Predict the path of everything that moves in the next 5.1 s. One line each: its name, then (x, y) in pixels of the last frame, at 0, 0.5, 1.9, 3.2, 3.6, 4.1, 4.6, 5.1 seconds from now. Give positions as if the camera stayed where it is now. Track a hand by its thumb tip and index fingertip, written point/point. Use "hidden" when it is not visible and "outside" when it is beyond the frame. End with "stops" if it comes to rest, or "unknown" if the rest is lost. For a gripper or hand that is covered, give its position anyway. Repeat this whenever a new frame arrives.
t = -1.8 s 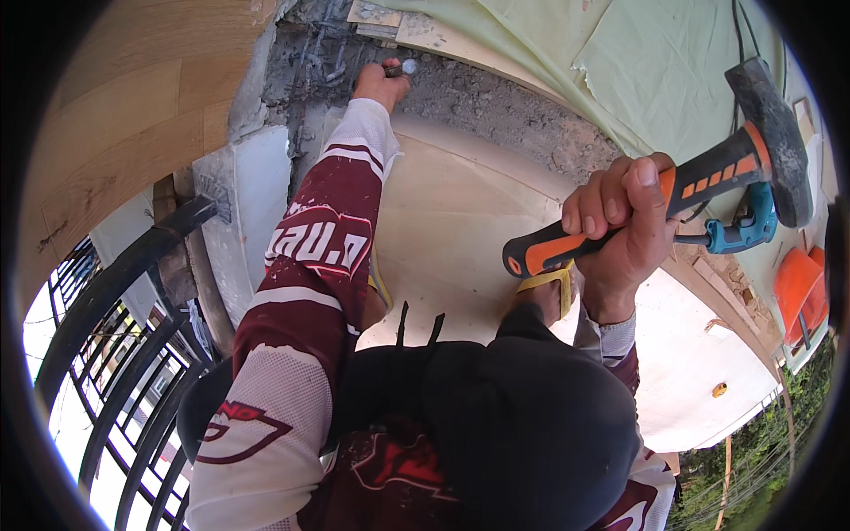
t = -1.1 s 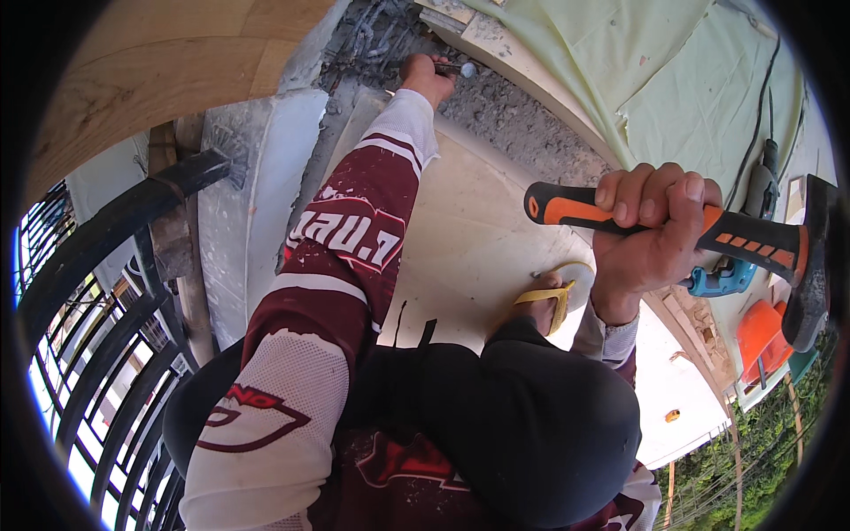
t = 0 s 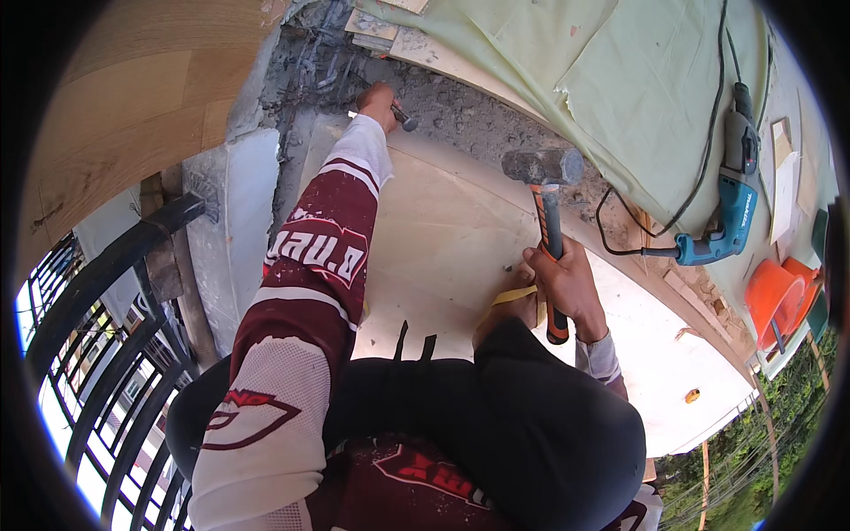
sledgehammer with orange and black handle: (549, 219) (507, 272) (513, 258) (677, 228) (475, 160) (664, 231) (568, 156) (493, 159)
long steel chisel: (396, 113) (394, 127) (386, 94) (403, 73) (399, 91) (409, 71) (398, 80) (392, 90)
left hand: (383, 90)/(388, 92) (384, 93)/(390, 100) (368, 69)/(376, 74) (374, 66)/(380, 59) (373, 73)/(383, 70) (372, 62)/(377, 57) (374, 67)/(375, 63) (373, 76)/(372, 72)
right hand: (526, 250)/(534, 260) (501, 309)/(506, 303) (501, 301)/(504, 289) (586, 178)/(578, 202) (446, 190)/(459, 206) (603, 200)/(597, 215) (517, 182)/(521, 196) (457, 189)/(467, 206)

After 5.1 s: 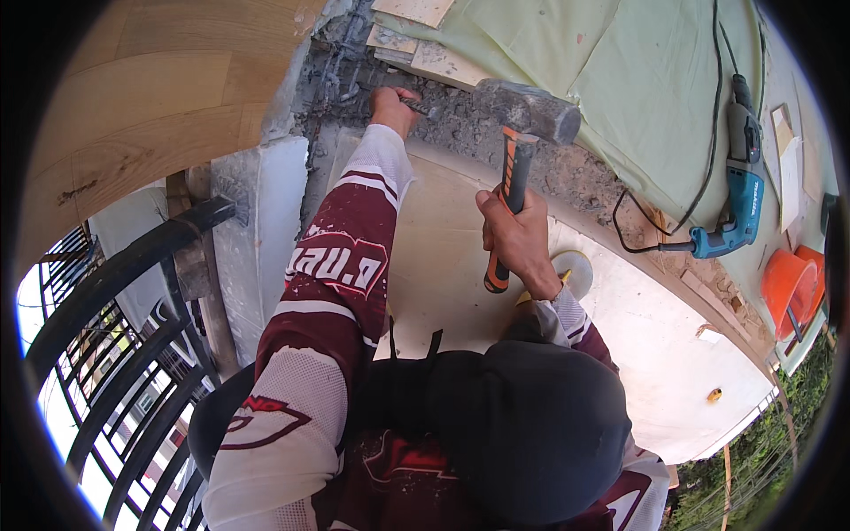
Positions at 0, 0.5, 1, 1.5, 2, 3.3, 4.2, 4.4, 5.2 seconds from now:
sledgehammer with orange and black handle: (515, 162) (669, 224) (607, 211) (614, 217) (518, 194) (584, 115) (642, 92) stops
long steel chisel: (410, 104) (403, 120) (409, 131) (424, 114) (412, 116) (394, 181) (317, 223) (331, 212) outside
left hand: (391, 90)/(390, 86) (377, 96)/(388, 97) (392, 105)/(399, 106) (392, 96)/(403, 94) (392, 98)/(396, 93) (406, 169)/(396, 196) (307, 242)/(284, 233) (315, 230)/(291, 224) outside
right hand: (483, 192)/(493, 208) (607, 202)/(610, 216) (553, 210)/(557, 223) (563, 206)/(562, 221) (473, 197)/(481, 212) (589, 172)/(599, 179) (632, 129)/(649, 112) (617, 130)/(635, 112) (646, 249)/(660, 232)

